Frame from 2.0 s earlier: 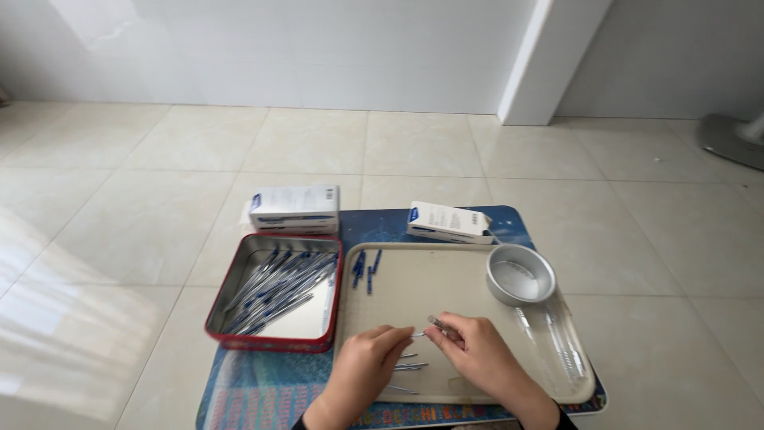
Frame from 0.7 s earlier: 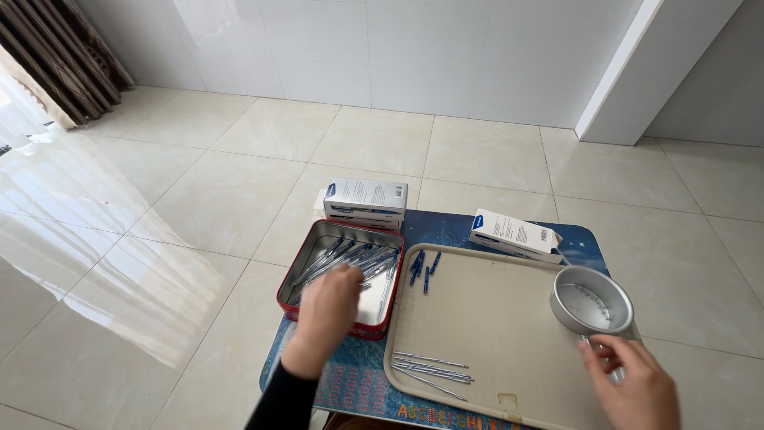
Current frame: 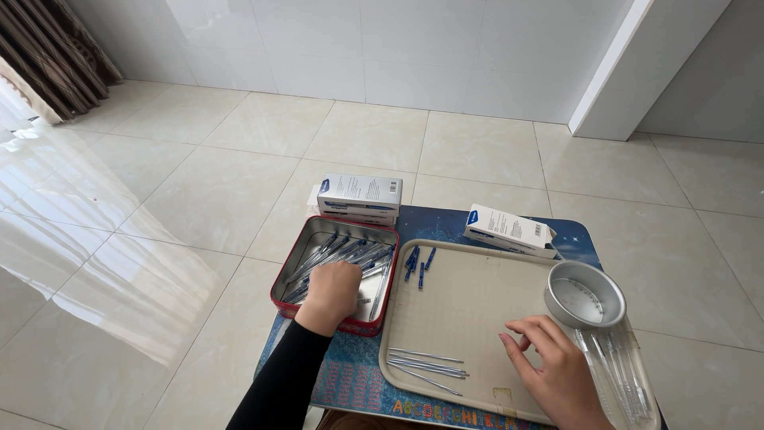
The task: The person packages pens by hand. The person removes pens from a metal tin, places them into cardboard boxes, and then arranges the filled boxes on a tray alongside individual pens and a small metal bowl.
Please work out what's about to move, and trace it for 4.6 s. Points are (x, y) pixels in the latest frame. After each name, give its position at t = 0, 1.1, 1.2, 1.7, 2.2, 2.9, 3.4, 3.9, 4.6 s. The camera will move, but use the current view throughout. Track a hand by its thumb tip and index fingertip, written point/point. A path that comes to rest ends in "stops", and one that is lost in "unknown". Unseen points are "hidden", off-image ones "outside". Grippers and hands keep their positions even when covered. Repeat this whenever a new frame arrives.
clear pen barrel: (362, 297) (478, 323) (481, 325) (495, 329) (495, 329) (494, 326) (493, 324) (502, 307) (514, 323)
blue pen cap: hidden (445, 317) (455, 321) (469, 322) (468, 321) (459, 315) (447, 295) (438, 280) (438, 280)
left hand: (339, 290)/(348, 294) (458, 328)/(460, 319) (463, 331)/(466, 321) (456, 320)/(462, 313) (458, 324)/(465, 312) (444, 305)/(441, 317) (424, 286)/(425, 282) (452, 330)/(456, 330) (428, 332)/(436, 332)
right hand: (504, 343)/(504, 330) (485, 332)/(482, 321) (472, 339)/(473, 319) (485, 336)/(486, 316) (489, 334)/(485, 315) (489, 330)/(484, 310) (492, 330)/(487, 313) (499, 314)/(482, 305) (491, 328)/(489, 313)

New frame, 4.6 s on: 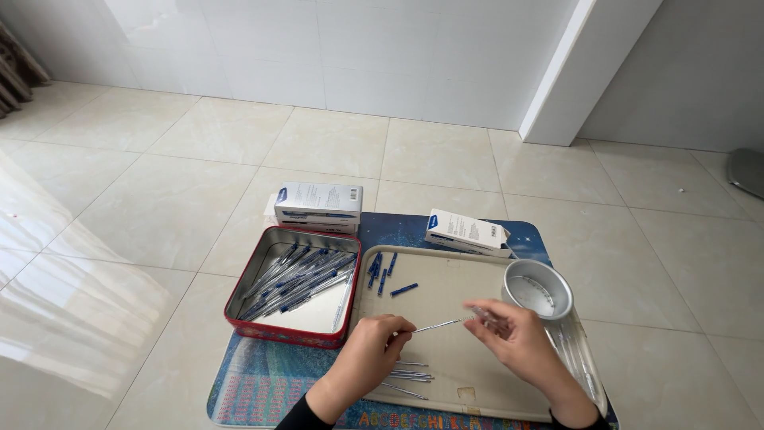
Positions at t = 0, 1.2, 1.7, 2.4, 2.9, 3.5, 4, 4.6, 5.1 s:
clear pen barrel: (488, 318) (577, 333) hidden hidden hidden hidden hidden hidden hidden
thin pen refill: (434, 326) (415, 343) stops
clear pen barrel: hidden hidden hidden (455, 320) (469, 313) (469, 306) (471, 303) (472, 304) (459, 312)
blue pen cap: hidden hidden hidden (423, 311) (444, 306) (421, 295) (421, 262) hidden hidden
left hand: (408, 333)/(416, 332) (346, 309)/(355, 306) (317, 277)/(326, 284) (445, 317)/(442, 314) (432, 309)/(434, 300) (409, 290)/(409, 303) (406, 280)/(410, 281) (408, 268)/(413, 267) (439, 316)/(445, 309)
right hand: (468, 324)/(465, 310) (564, 334)/(579, 333) (480, 342)/(481, 319) (449, 326)/(442, 306) (461, 319)/(454, 301) (465, 315)/(459, 298) (470, 311)/(466, 295) (469, 313)/(464, 297) (463, 318)/(452, 310)

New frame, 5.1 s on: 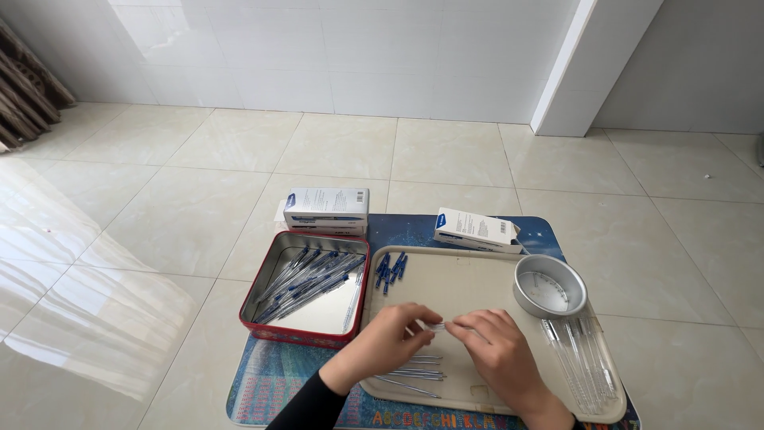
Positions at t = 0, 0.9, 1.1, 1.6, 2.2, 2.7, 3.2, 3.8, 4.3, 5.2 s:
clear pen barrel: (456, 326) (491, 337) (487, 341) (487, 333) (517, 318) (538, 314) (595, 321) (581, 334) (588, 329) hidden
thin pen refill: (433, 326) (435, 340) (434, 341) (428, 338) (428, 330) (426, 327) (406, 335) (424, 353) hidden hidden
left hand: (434, 330)/(442, 323) (402, 347)/(411, 343) (402, 346)/(411, 343) (401, 349)/(411, 345) (399, 342)/(409, 335) (396, 337)/(402, 329) (374, 345)/(381, 335) (415, 346)/(412, 341) (387, 330)/(387, 329) (416, 308)/(406, 308)
right hand: (460, 332)/(448, 324) (485, 345)/(470, 327) (471, 351)/(459, 325) (472, 352)/(463, 322) (487, 325)/(488, 329) (504, 307)/(505, 302) (595, 329)/(593, 337) (577, 332)/(581, 336) (574, 323)/(579, 328) (464, 326)/(469, 301)

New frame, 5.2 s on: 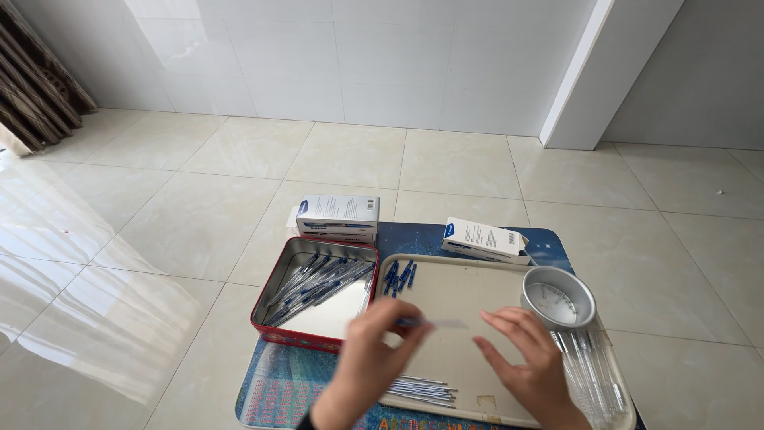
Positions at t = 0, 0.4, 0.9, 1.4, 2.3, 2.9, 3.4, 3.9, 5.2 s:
clear pen barrel: (439, 324) (471, 343) (475, 343) (470, 343) (470, 337) (462, 335) (483, 323) (480, 342) (603, 359)
blue pen cap: (407, 321) (447, 334) (448, 335) (444, 335) (407, 280) (427, 303) stops
thin pen refill: hidden hidden hidden hidden hidden (440, 343) (441, 336) (440, 345) (423, 378)
left hand: (427, 323)/(417, 322) (439, 334)/(439, 323) (437, 337)/(441, 329) (432, 328)/(428, 342) (407, 303)/(411, 293) (439, 358)/(445, 344) (417, 350)/(424, 348) (419, 351)/(427, 345) (375, 389)/(404, 363)
right hand: (475, 343)/(480, 317) (454, 349)/(449, 328) (455, 350)/(456, 331) (454, 351)/(453, 330) (459, 345)/(459, 328) (460, 336)/(446, 334) (495, 333)/(476, 321) (459, 345)/(462, 347) (598, 340)/(604, 348)

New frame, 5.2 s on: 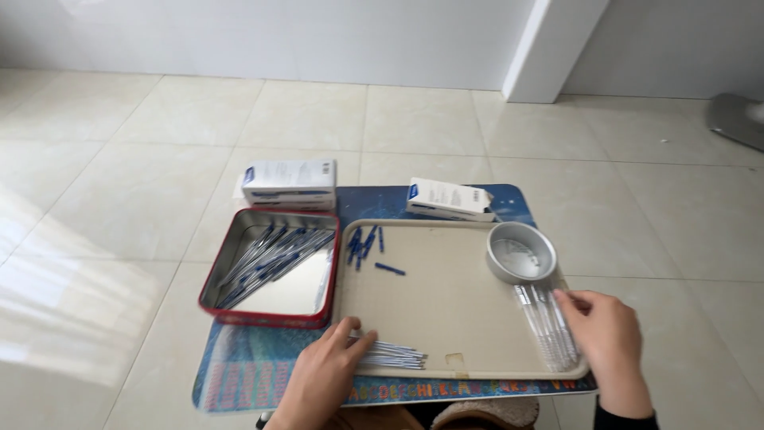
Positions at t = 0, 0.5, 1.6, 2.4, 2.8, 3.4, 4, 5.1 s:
clear pen barrel: hidden hidden (441, 309) (443, 309) (436, 298) (435, 306) (448, 289) (399, 323)
blue pen cap: hidden hidden (411, 306) (413, 305) (388, 291) hidden hidden hidden
thin pen refill: hidden hidden hidden hidden hidden (409, 308) (397, 306) (381, 299)
left hand: (341, 364)/(370, 335) (293, 272)/(290, 269) (407, 315)/(404, 291) (401, 304)/(400, 311) (370, 293)/(375, 299) (377, 288)/(389, 270) (379, 321)/(386, 315) (365, 317)/(372, 313)
right hand: (557, 294)/(562, 300) (507, 302)/(508, 294) (430, 315)/(423, 297) (429, 316)/(425, 299) (436, 310)/(432, 290) (434, 311)/(425, 302) (460, 295)/(447, 286) (404, 322)/(406, 322)

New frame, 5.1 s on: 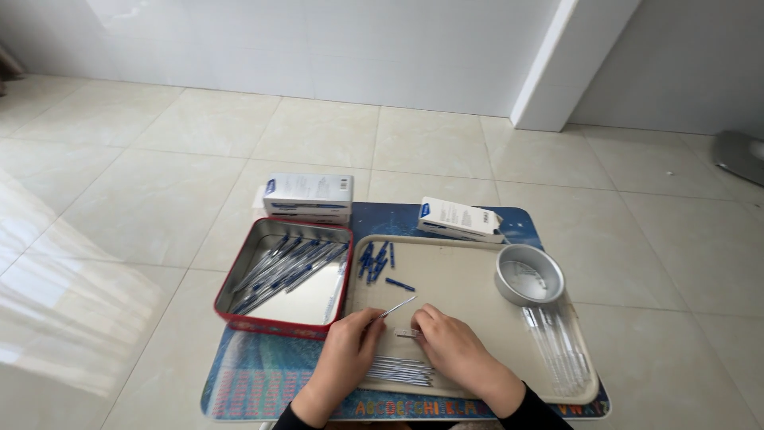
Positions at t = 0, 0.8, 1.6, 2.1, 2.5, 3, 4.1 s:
clear pen barrel: (411, 333) (577, 294) (569, 313) hidden hidden hidden hidden
thin pen refill: (396, 307) (397, 342) hidden hidden hidden hidden hidden
clear pen with blue cap: hidden hidden hidden (328, 269) (416, 273) (421, 302) (436, 313)
left hand: (380, 324)/(386, 320) (376, 337)/(388, 331) (349, 304)/(362, 294) (309, 279)/(315, 282) (401, 299)/(396, 300) (405, 298)/(406, 282) (404, 298)/(400, 312)
right hand: (416, 332)/(418, 333) (579, 299)/(574, 286) (560, 312)/(567, 307) (457, 308)/(458, 288) (429, 305)/(427, 286) (429, 312)/(414, 299) (426, 318)/(423, 304)

